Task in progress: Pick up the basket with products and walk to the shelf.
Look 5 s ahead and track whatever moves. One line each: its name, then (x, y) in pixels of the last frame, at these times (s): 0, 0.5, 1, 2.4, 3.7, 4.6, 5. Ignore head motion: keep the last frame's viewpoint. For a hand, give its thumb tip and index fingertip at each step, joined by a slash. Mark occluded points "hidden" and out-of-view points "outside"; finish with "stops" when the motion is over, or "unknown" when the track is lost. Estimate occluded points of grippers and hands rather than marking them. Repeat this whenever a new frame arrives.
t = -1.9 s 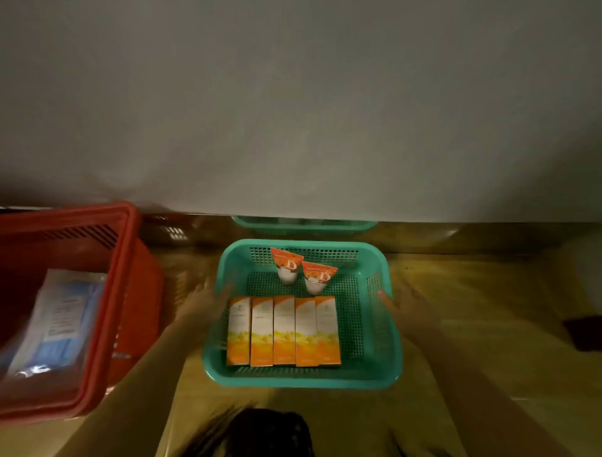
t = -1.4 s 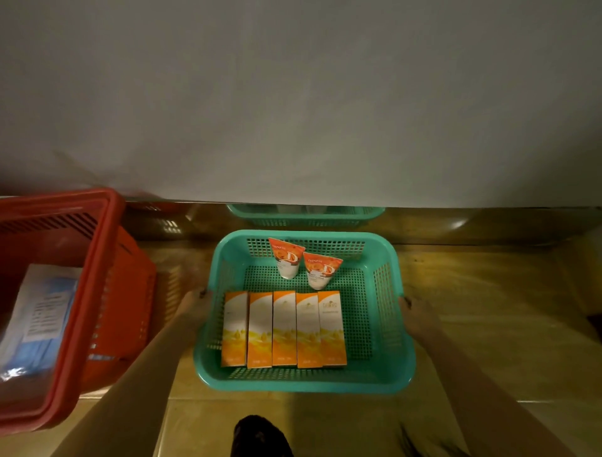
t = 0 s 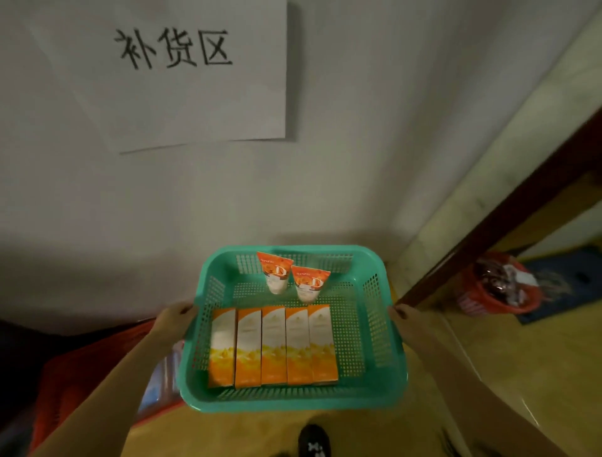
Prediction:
green plastic basket: (293, 329) (347, 438) outside hidden hidden hidden hidden
orange and white box: (223, 347) (259, 400) outside hidden hidden hidden hidden
orange and white box: (248, 347) (285, 418) outside hidden hidden hidden hidden
orange and white box: (274, 345) (313, 452) outside hidden hidden hidden hidden
orange and white box: (298, 345) outside outside hidden hidden hidden hidden
orange and white box: (323, 343) outside outside hidden hidden hidden hidden
left hand: (195, 309)/(200, 318) (261, 319)/(260, 325) outside unknown
right hand: (389, 307)/(386, 316) outside outside unknown

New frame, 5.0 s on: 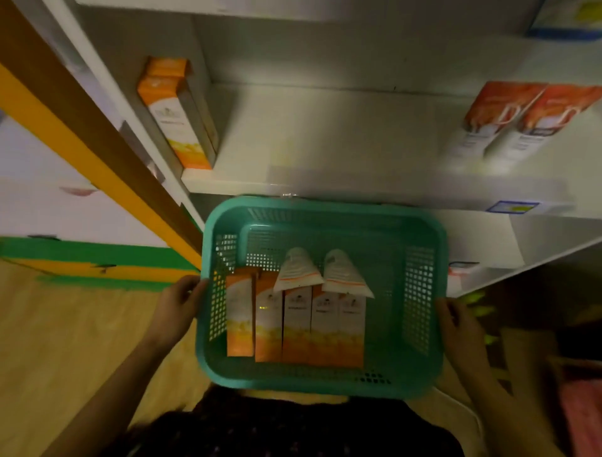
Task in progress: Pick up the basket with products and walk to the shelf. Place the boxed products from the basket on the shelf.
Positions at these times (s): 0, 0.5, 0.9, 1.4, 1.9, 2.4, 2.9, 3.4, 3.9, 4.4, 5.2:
green plastic basket: (322, 296) (310, 347) stops
orange and white box: (241, 314) (245, 361) (257, 350) (265, 352) (273, 350) (272, 351) (273, 352) (274, 332) (268, 300) (246, 173) (249, 117)
orange and white box: (269, 318) (268, 363) (274, 351) (279, 354) (286, 351) (286, 352) (287, 352) (297, 333) (323, 299) (312, 202) (302, 120)
orange and white box: (296, 325) (293, 360) (291, 353) (293, 356) stops
orange and white box: (325, 326) (314, 362) (305, 355) (306, 358) (310, 354) (307, 360) stops
orange and white box: (352, 328) (337, 367) (322, 355) stops
left hand: (204, 280)/(213, 289) (219, 324)/(227, 330) (237, 319)/(241, 326) (250, 324)/(248, 329) (259, 326)/(256, 329) (271, 332)/(278, 319) (275, 340)/(276, 332) (279, 328)/(277, 315) (267, 287)/(271, 262) (245, 146)/(241, 109) (237, 78)/(239, 66)
right hand: (438, 299)/(428, 302) (402, 335)/(396, 340) (371, 327)/(367, 333) (362, 335)/(361, 339) (364, 338)/(370, 334) (289, 345)/(285, 329) (285, 343)/(287, 328) (295, 328)/(298, 312) (327, 289)/(326, 266) (315, 192)/(318, 153) (298, 105)/(309, 72)

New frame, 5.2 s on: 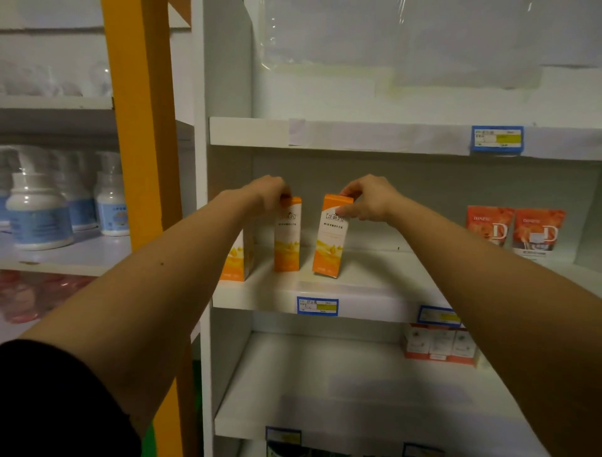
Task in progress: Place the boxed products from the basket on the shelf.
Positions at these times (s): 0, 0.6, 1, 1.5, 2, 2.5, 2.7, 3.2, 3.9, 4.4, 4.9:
orange and white box: outside outside outside outside outside outside outside outside (414, 318) (423, 236) (405, 244)
orange and white box: outside outside outside outside outside outside outside outside (331, 280) (350, 236) (349, 239)
left hand: (285, 203)/(286, 202) (288, 213)/(292, 195) (292, 409)/(298, 400) outside outside outside outside outside (339, 255)/(341, 238) (358, 215)/(355, 202) (361, 211)/(365, 201)
right hand: (332, 210)/(338, 198) (349, 218)/(352, 198) (363, 416)/(352, 395) outside outside outside outside outside (414, 294)/(409, 264) (424, 216)/(428, 196) (404, 222)/(407, 205)

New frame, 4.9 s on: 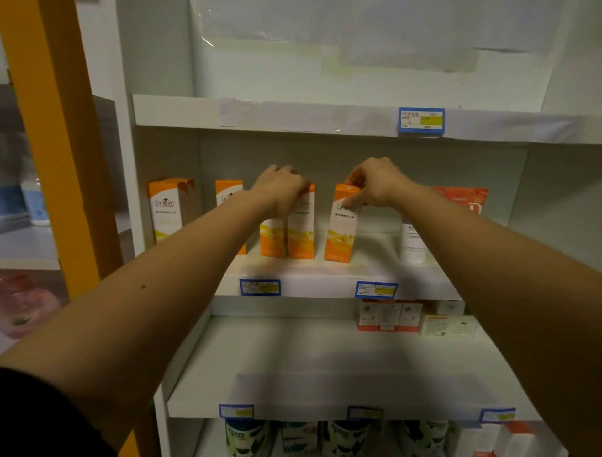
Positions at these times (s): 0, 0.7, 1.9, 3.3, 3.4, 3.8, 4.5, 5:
orange and white box: (343, 223) (320, 269) stops
orange and white box: outside outside outside outside outside outside (289, 252) (282, 220)
orange and white box: hidden hidden outside outside outside outside (389, 231) (377, 226)
left hand: (301, 192)/(307, 183) (272, 286)/(288, 266) outside outside outside outside (284, 226)/(290, 213) (284, 183)/(292, 172)
right hand: (341, 202)/(346, 186) (352, 252)/(345, 221) (335, 393)/(342, 368) outside outside outside (393, 205)/(394, 186) (381, 203)/(378, 188)

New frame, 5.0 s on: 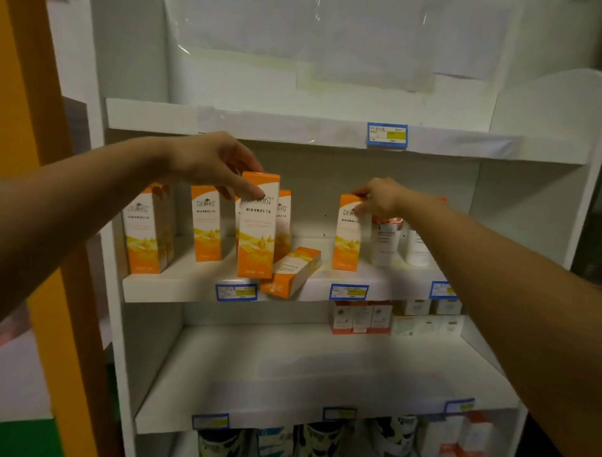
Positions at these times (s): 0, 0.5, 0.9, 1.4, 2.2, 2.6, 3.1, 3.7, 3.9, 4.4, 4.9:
orange and white box: (293, 271) (288, 274) (302, 240) (312, 227) stops
orange and white box: outside outside outside outside outside outside outside outside outside outside (252, 372)
orange and white box: outside outside outside outside outside outside outside outside outside outside (330, 401)
orange and white box: (258, 225) (242, 224) (238, 224) (261, 230) (266, 226) stops
left hand: (262, 189)/(269, 179) (242, 194)/(247, 180) (238, 195)/(242, 181) (262, 207)/(256, 191) (257, 235)/(260, 213) (253, 447)/(257, 433) outside outside outside outside (257, 348)/(247, 310)
right hand: (352, 209)/(350, 195) (284, 318)/(271, 265) (292, 238)/(291, 215) (317, 203)/(312, 185) (326, 236)/(314, 213) (307, 446)/(295, 425) outside outside outside outside (322, 371)/(322, 333)

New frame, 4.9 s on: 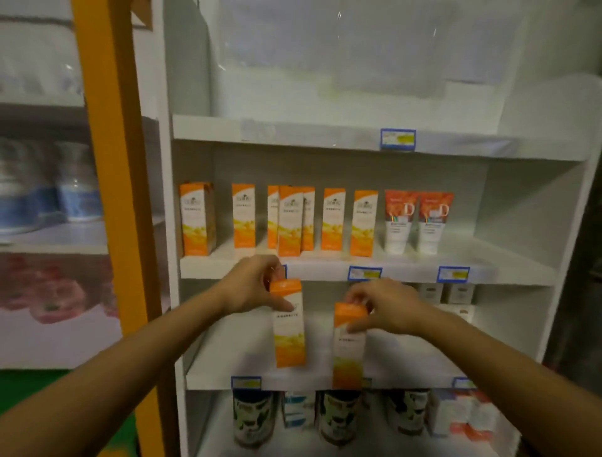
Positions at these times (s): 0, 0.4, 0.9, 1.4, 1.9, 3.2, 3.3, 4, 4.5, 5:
orange and white box: (289, 323) (296, 242) (300, 220) (313, 224) stops
orange and white box: (349, 346) (343, 241) (338, 223) stops
orange and white box: outside outside outside outside outside outside outside outside outside (265, 317)
orange and white box: outside outside outside outside outside outside outside outside outside (316, 310)
left hand: (292, 308)/(282, 281) (301, 226)/(295, 206) (302, 203)/(295, 184) (318, 203)/(308, 188) (318, 207)/(316, 181) outside outside outside outside (271, 311)/(269, 295)
right hand: (342, 328)/(342, 302) (342, 219)/(343, 199) (337, 198)/(338, 186) (338, 191)/(335, 171) (348, 206)/(343, 185) outside outside outside outside (317, 311)/(317, 285)

